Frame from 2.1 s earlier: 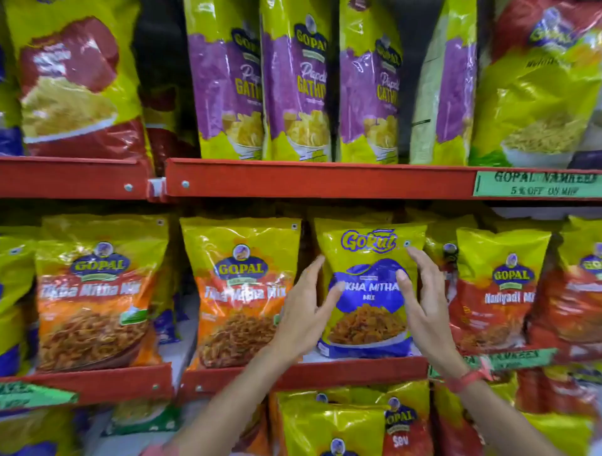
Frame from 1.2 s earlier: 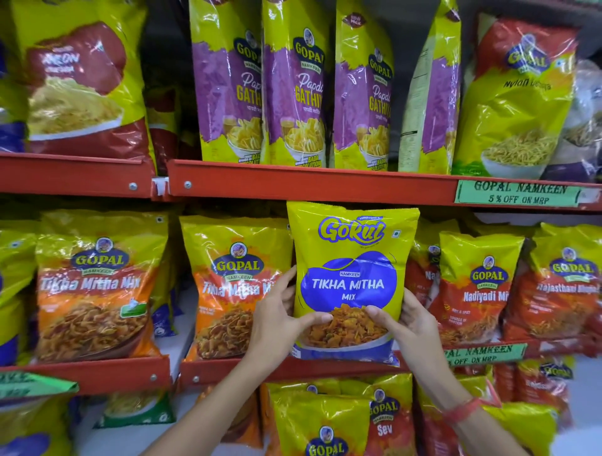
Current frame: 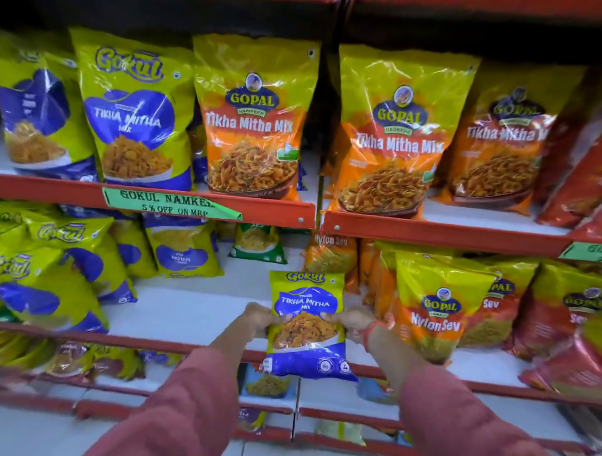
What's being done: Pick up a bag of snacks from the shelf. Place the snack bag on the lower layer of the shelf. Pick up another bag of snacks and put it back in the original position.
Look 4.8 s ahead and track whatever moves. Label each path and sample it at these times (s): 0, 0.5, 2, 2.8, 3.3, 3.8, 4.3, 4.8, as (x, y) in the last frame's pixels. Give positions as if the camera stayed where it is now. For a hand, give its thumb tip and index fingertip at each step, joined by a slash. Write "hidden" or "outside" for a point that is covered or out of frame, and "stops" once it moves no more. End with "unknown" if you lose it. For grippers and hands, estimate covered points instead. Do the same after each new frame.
yellow and blue Gokul Tikha Mitha Mix bag: (307, 324) (304, 323) (312, 305) stops
yellow and orange Gopal Tikha Mitha Mix bag: (253, 118) (253, 118) (258, 118) (493, 140) (523, 160) (528, 161) (532, 154) (532, 154)
left hand: (290, 324)/(282, 323) (278, 286)/(275, 304) (230, 169)/(211, 133) (456, 194)/(453, 160) (507, 196)/(495, 165) (505, 200)/(475, 164) (425, 214)/(408, 191) (296, 268)/(306, 276)
right hand: (314, 321)/(325, 325) (317, 288)/(317, 293) (275, 179)/(283, 146) (522, 203)/(530, 173) (551, 209)/(559, 183) (540, 212)/(559, 182) (469, 215)/(537, 194) (345, 281)/(338, 280)

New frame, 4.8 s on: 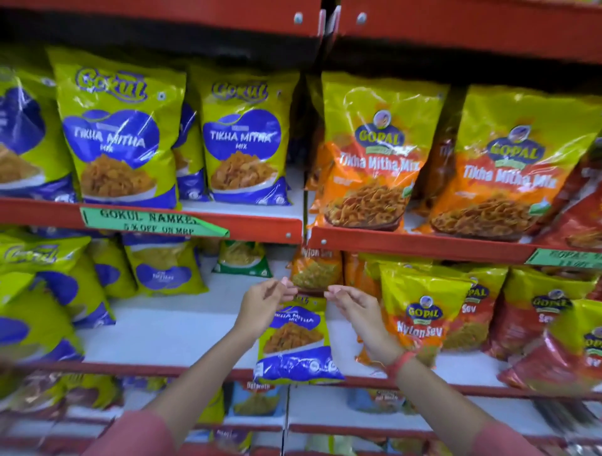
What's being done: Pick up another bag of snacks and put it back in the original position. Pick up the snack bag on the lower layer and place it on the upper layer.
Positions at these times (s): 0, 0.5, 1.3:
yellow and blue Gokul Tikha Mitha Mix bag: (296, 338) (293, 337) (281, 339)
left hand: (285, 282)/(295, 290) (277, 323)/(271, 346) (254, 343)/(258, 343)
right hand: (333, 293)/(326, 293) (309, 324)/(324, 335) (300, 355)/(302, 339)

